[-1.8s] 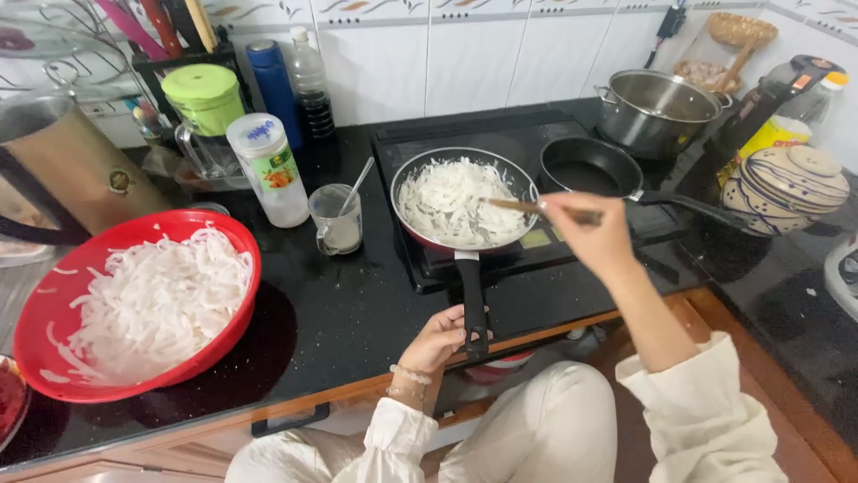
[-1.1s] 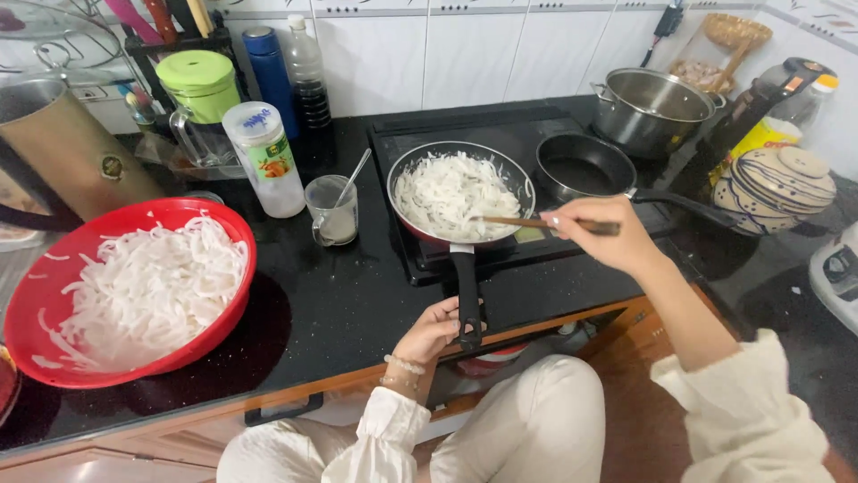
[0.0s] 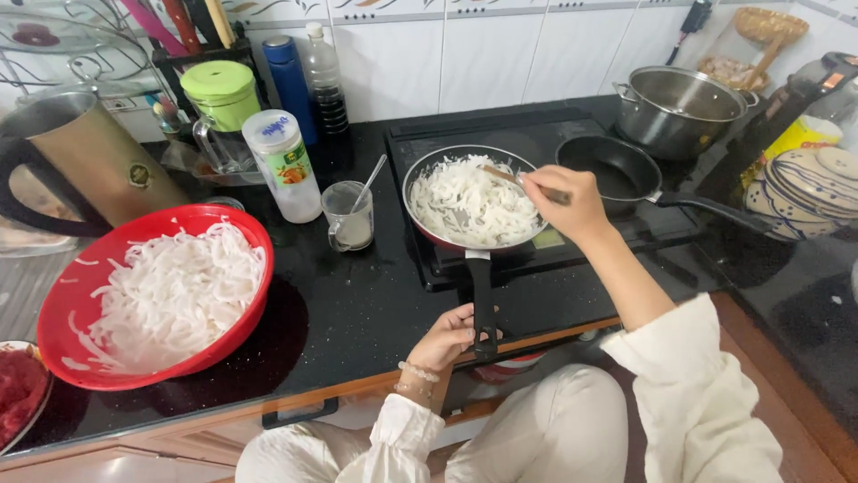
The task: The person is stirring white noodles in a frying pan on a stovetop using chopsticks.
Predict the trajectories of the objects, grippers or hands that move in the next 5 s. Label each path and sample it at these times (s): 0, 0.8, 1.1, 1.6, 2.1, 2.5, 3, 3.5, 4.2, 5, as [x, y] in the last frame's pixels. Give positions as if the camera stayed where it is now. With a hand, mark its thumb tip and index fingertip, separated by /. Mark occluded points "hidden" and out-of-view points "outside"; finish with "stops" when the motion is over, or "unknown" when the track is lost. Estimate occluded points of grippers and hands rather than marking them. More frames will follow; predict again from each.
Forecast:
wooden chopsticks: [526, 182] [551, 247] [535, 228] [521, 191] [575, 242] [556, 230] [533, 193] [585, 249] [495, 206] [523, 260]
right hand: [526, 178]/[522, 184] [564, 243]/[557, 258] [539, 225]/[535, 229] [522, 195]/[517, 200] [593, 233]/[588, 247] [560, 223]/[557, 231] [544, 187]/[537, 191] [599, 242]/[592, 253] [500, 206]/[489, 206] [530, 259]/[525, 275]

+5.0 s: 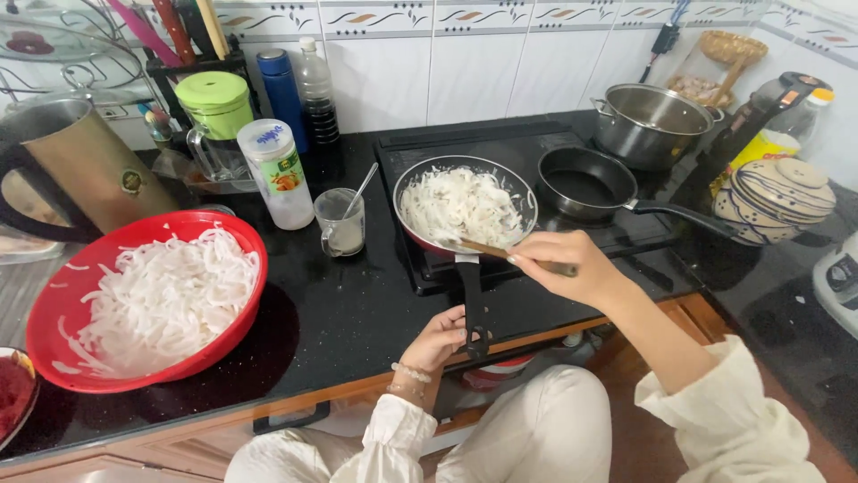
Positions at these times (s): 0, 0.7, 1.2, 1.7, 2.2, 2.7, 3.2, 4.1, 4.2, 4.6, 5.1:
wooden chopsticks: [512, 255] [493, 213] [550, 254] [519, 219] [520, 265] [503, 220] [546, 254] [556, 235] [562, 235] [502, 220] [506, 198]
right hand: [519, 254]/[514, 269] [500, 209]/[497, 213] [556, 253]/[543, 258] [529, 209]/[521, 214] [534, 268]/[521, 272] [510, 220]/[501, 221] [554, 245]/[548, 252] [569, 224]/[561, 231] [578, 222]/[569, 228] [516, 214]/[510, 214] [512, 192]/[507, 193]

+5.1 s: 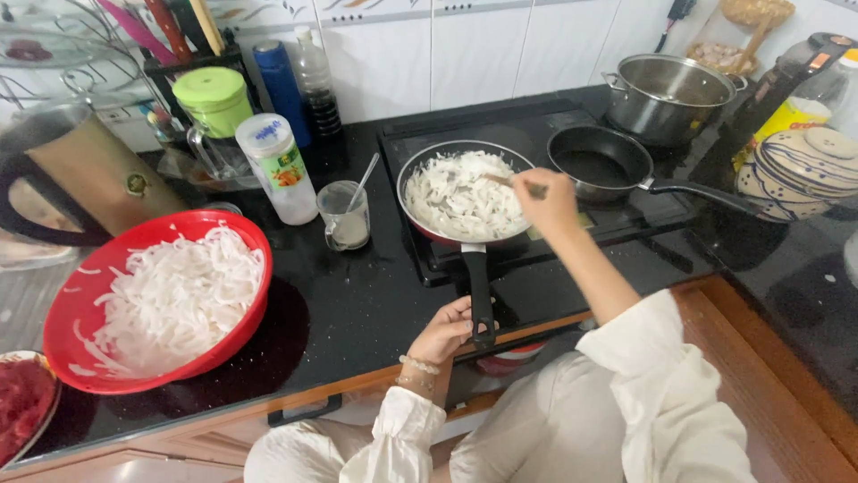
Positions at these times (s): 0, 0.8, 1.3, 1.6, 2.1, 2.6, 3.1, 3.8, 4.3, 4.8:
wooden chopsticks: [513, 184] [491, 204] [553, 184] [551, 185] [554, 218] [510, 247] [512, 251] [512, 251] [512, 251] [500, 243]
left hand: [474, 325]/[486, 301] [475, 324]/[487, 301] [475, 328]/[486, 303] [475, 326]/[487, 299] [475, 324]/[487, 299] [473, 324]/[485, 297] [480, 328]/[494, 306] [438, 421]/[443, 417] [443, 427]/[445, 424] [458, 387]/[447, 375]
right hand: [518, 179]/[513, 180] [497, 201]/[491, 203] [565, 174]/[556, 179] [561, 177]/[554, 181] [561, 214]/[556, 219] [520, 255]/[515, 248] [567, 374]/[595, 351] [559, 404]/[566, 386] [594, 367]/[622, 343] [509, 267]/[501, 250]

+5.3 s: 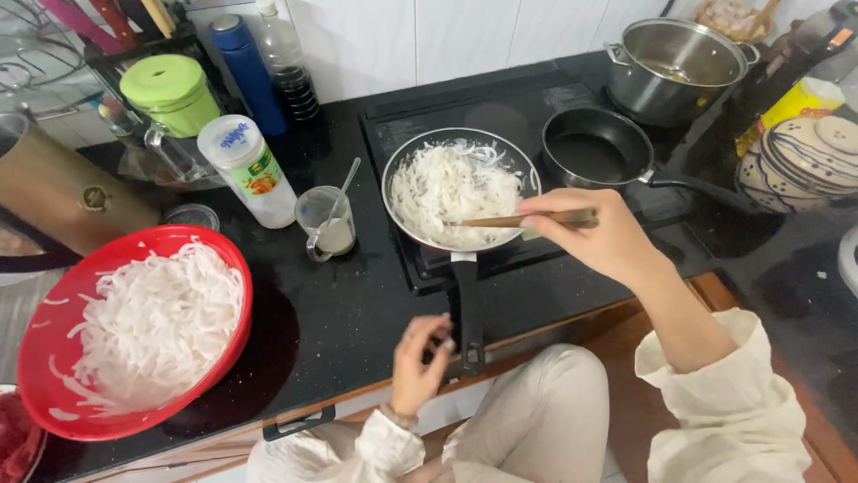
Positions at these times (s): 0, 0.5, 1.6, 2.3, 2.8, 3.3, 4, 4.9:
wooden chopsticks: [523, 220] [506, 212] [495, 261] [471, 271] [470, 267] [466, 269] [463, 281] [491, 233]
left hand: [448, 348]/[451, 319] [503, 225]/[501, 189] [530, 317]/[542, 296] [491, 295]/[499, 291] [489, 293]/[497, 290] [486, 292]/[492, 290] [492, 343]/[466, 318] [457, 345]/[459, 318]
right hand: [533, 227]/[522, 210] [494, 227]/[487, 188] [502, 319]/[563, 224] [636, 298]/[638, 292] [639, 286]/[647, 283] [610, 318]/[624, 305] [477, 316]/[467, 276] [494, 248]/[481, 240]

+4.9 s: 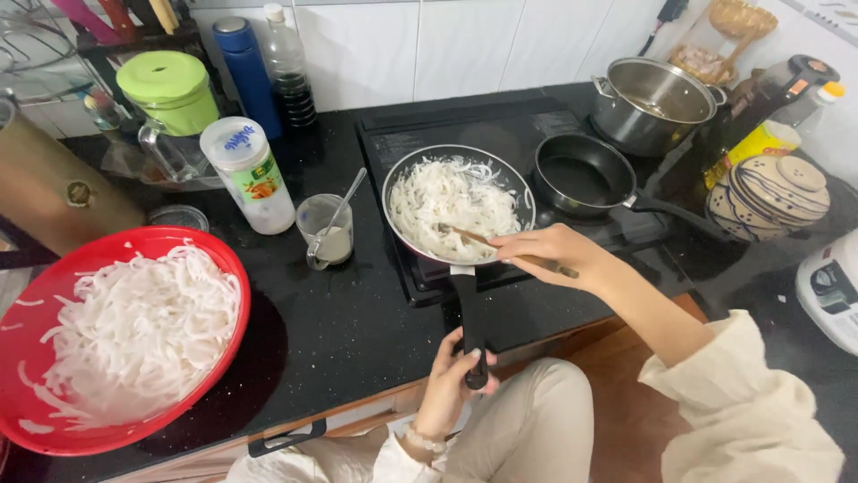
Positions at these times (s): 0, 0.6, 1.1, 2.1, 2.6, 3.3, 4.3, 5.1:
wooden chopsticks: [509, 250] [536, 218] [543, 199] [523, 221] [509, 197] [504, 207] [529, 220] [555, 248]
left hand: [471, 355]/[470, 329] [481, 362]/[497, 340] [466, 353]/[480, 332] [464, 363]/[476, 332] [463, 362]/[484, 335] [468, 360]/[484, 346] stops
right hand: [514, 264]/[503, 256] [535, 225]/[527, 213] [551, 196]/[542, 191] [526, 221]/[517, 212] [510, 200]/[504, 187] [507, 211]/[497, 200] [535, 226]/[530, 220] [564, 247]/[557, 241]

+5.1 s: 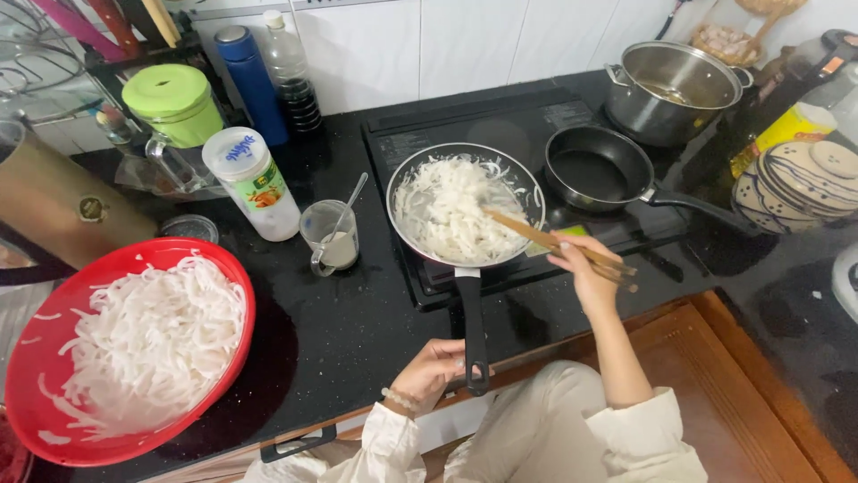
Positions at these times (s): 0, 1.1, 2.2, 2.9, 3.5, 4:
wooden chopsticks: [556, 247] [544, 279] [519, 274] [482, 239] [527, 222] [557, 279]
right hand: [566, 246]/[558, 239] [543, 284]/[531, 273] [523, 279]/[517, 271] [484, 246]/[479, 235] [533, 226]/[531, 218] [559, 281]/[558, 271]

